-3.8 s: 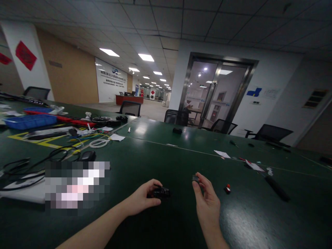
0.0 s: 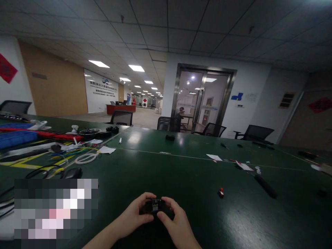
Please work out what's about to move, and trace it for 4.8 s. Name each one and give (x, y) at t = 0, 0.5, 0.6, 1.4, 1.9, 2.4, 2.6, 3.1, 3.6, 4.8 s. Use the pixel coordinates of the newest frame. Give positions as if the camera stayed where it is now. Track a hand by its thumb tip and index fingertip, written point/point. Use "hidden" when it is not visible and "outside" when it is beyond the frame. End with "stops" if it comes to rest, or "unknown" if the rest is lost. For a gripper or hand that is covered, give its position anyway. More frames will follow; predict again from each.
small gray plug-in module: (155, 207) (155, 207) (155, 207) (156, 208) (171, 196) (176, 193) (176, 192) (177, 193) (176, 194) (173, 195)
right hand: (160, 214)/(161, 199) (159, 215)/(162, 195) (159, 215)/(160, 196) (158, 215)/(155, 207) (171, 200)/(171, 192) (175, 196)/(176, 189) (175, 196)/(176, 189) (175, 197)/(177, 189) (174, 198)/(176, 191) (172, 199)/(173, 191)

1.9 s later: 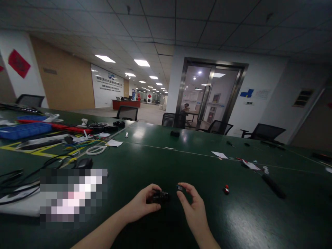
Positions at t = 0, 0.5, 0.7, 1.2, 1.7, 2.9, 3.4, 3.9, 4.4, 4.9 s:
black electronic device: (159, 197) (158, 197) (158, 197) (158, 198) (159, 197) (158, 198) (157, 198) (158, 199) (158, 200) (160, 204)
small gray plug-in module: (179, 188) (184, 185) (184, 185) (185, 186) (184, 187) (181, 187) (166, 197) (164, 200) (163, 203) (161, 207)
left hand: (160, 210)/(162, 193) (160, 208)/(162, 193) (159, 208)/(161, 193) (159, 208)/(162, 193) (160, 208)/(163, 193) (159, 210)/(162, 193) (160, 210)/(162, 194) (160, 209)/(162, 195) (158, 209)/(161, 196) (155, 216)/(159, 201)
right hand: (179, 191)/(179, 185) (183, 189)/(183, 182) (183, 188)/(183, 182) (183, 189)/(184, 182) (182, 190)/(183, 184) (180, 191)/(181, 183) (168, 202)/(167, 194) (166, 204)/(164, 198) (166, 209)/(163, 198) (166, 213)/(162, 197)

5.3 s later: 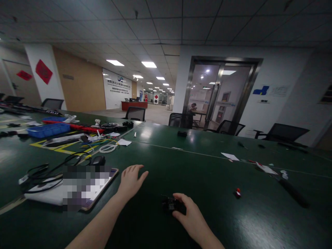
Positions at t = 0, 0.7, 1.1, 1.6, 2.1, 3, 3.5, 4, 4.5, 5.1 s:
black electronic device: (173, 205) (172, 203) (169, 203) (169, 202) (166, 201) stops
small gray plug-in module: (171, 207) (171, 206) (171, 204) (171, 205) (171, 205) (186, 188) (194, 186) (192, 187) (189, 189) (188, 189)
left hand: (145, 172)/(143, 167) (162, 199)/(165, 187) (165, 212)/(169, 197) (163, 211)/(170, 198) (163, 211)/(170, 196) (162, 208)/(169, 195) stops
right hand: (177, 214)/(174, 195) (176, 213)/(173, 195) (173, 211)/(171, 201) (175, 211)/(171, 200) (174, 212)/(170, 204) (188, 193)/(186, 185) (194, 190)/(194, 181) (192, 191)/(192, 183) (189, 193)/(188, 186) (187, 194)/(187, 186)

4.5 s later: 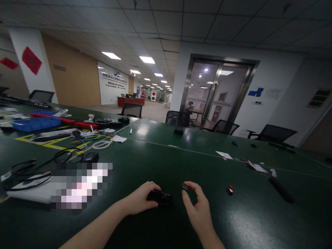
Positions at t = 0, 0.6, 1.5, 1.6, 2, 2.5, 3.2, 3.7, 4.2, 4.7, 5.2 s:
small gray plug-in module: (185, 187) (183, 187) (165, 196) (164, 198) (163, 201) (164, 200) (166, 200) (165, 200) (165, 200) (165, 199) (175, 190)
right hand: (184, 191)/(184, 183) (182, 192)/(183, 183) (168, 200)/(166, 194) (166, 202)/(163, 196) (166, 206)/(161, 201) (171, 207)/(170, 189) (172, 207)/(170, 192) (169, 207)/(166, 198) (169, 206)/(165, 199) (168, 204)/(165, 199) (178, 196)/(175, 187)

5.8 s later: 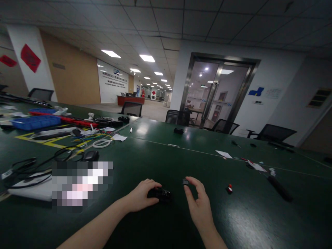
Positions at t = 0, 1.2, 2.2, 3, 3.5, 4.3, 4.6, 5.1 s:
small gray plug-in module: (186, 182) (184, 182) (164, 197) stops
right hand: (187, 186)/(185, 179) (184, 188)/(183, 179) (167, 203)/(163, 195) (167, 205)/(165, 192) (170, 204)/(168, 189) (169, 204)/(167, 191) (169, 203)/(166, 193) (168, 204)/(166, 195)

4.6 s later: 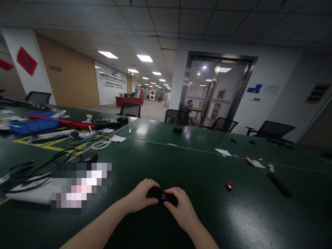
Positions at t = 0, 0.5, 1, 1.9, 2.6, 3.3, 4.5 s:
small gray plug-in module: (163, 197) (163, 197) (164, 197) (184, 181) (185, 180) (170, 190) (163, 198)
right hand: (168, 203)/(165, 192) (167, 204)/(164, 195) (167, 202)/(164, 197) (184, 186)/(184, 177) (186, 185)/(186, 177) (173, 194)/(170, 186) (165, 203)/(162, 197)

